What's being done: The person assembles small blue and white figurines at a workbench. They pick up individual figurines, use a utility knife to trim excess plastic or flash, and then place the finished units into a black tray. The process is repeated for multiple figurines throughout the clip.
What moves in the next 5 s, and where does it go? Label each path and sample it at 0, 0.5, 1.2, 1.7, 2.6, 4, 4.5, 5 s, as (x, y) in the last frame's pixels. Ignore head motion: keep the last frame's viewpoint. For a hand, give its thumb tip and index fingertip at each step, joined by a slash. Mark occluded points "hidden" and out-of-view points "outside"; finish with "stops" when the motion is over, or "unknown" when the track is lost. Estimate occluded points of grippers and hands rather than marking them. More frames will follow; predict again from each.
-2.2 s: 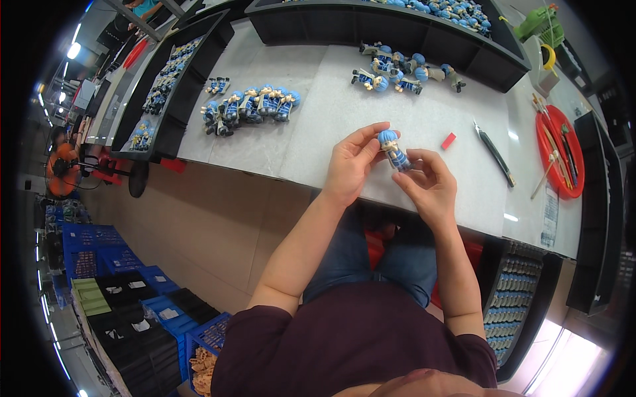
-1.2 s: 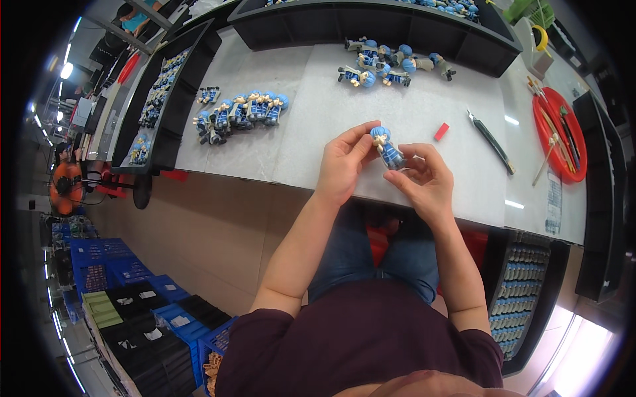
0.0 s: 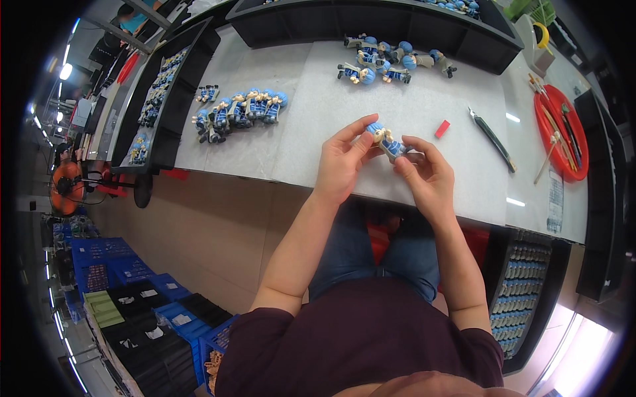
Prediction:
blue-haired figurine: (386, 140) (389, 142) (387, 143) (388, 143) (389, 141) (402, 154) stops
left hand: (370, 133)/(376, 117) (374, 135)/(379, 118) (371, 139)/(375, 116) (377, 141)/(380, 119) (385, 146)/(386, 130) (405, 177)/(401, 156) stops
right hand: (399, 161)/(403, 139) (394, 168)/(406, 145) (397, 162)/(405, 140) (397, 163)/(409, 136) (451, 144)/(440, 133) (414, 153)/(422, 150) (418, 152)/(436, 155) (416, 152)/(431, 154)

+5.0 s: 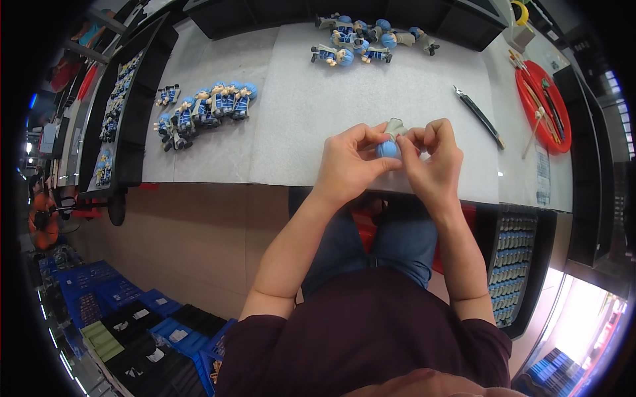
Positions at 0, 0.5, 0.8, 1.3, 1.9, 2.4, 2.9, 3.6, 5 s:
small red sanding block: hidden (412, 116) (407, 117) (407, 117) hidden hidden hidden (427, 110) (416, 121)
right hand: (405, 137)/(424, 139) (416, 121)/(432, 122) (414, 118)/(430, 117) (413, 119)/(429, 119) (409, 127)/(426, 125) (406, 123)/(421, 123) (406, 132)/(418, 129) (433, 109)/(448, 107) (425, 119)/(442, 122)

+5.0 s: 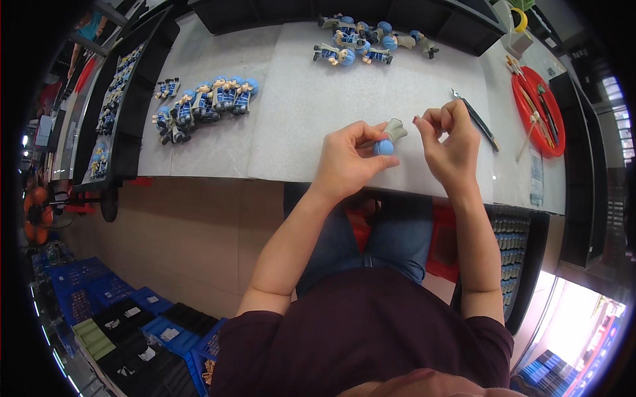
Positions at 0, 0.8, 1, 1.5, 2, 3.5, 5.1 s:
blue-haired figurine: (390, 138) (388, 136) (387, 135) (389, 134) (387, 136) (385, 134) (529, 203)
small red sanding block: (415, 120) (424, 118) (426, 118) (431, 117) hidden hidden (418, 115)
left hand: (393, 160)/(387, 141) (391, 156)/(383, 138) (391, 156)/(384, 138) (388, 158)/(383, 135) (381, 135)/(386, 117) (371, 125)/(380, 113) (340, 116)/(342, 115)
right hand: (424, 118)/(441, 122) (404, 134)/(416, 133) (405, 133)/(416, 133) (441, 118)/(451, 114) (436, 121)/(435, 113) (406, 152)/(415, 123) (518, 212)/(536, 199)

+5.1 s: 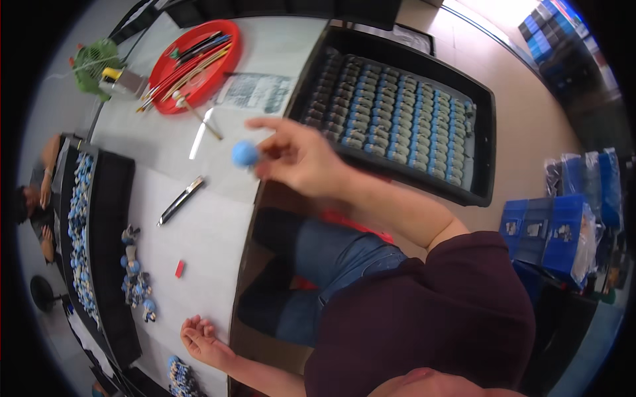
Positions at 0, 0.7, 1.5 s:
blue-haired figurine: (250, 155) (471, 151) (468, 152)
right hand: (260, 175)/(246, 139) (472, 149)/(477, 148) (472, 156)/(471, 153)

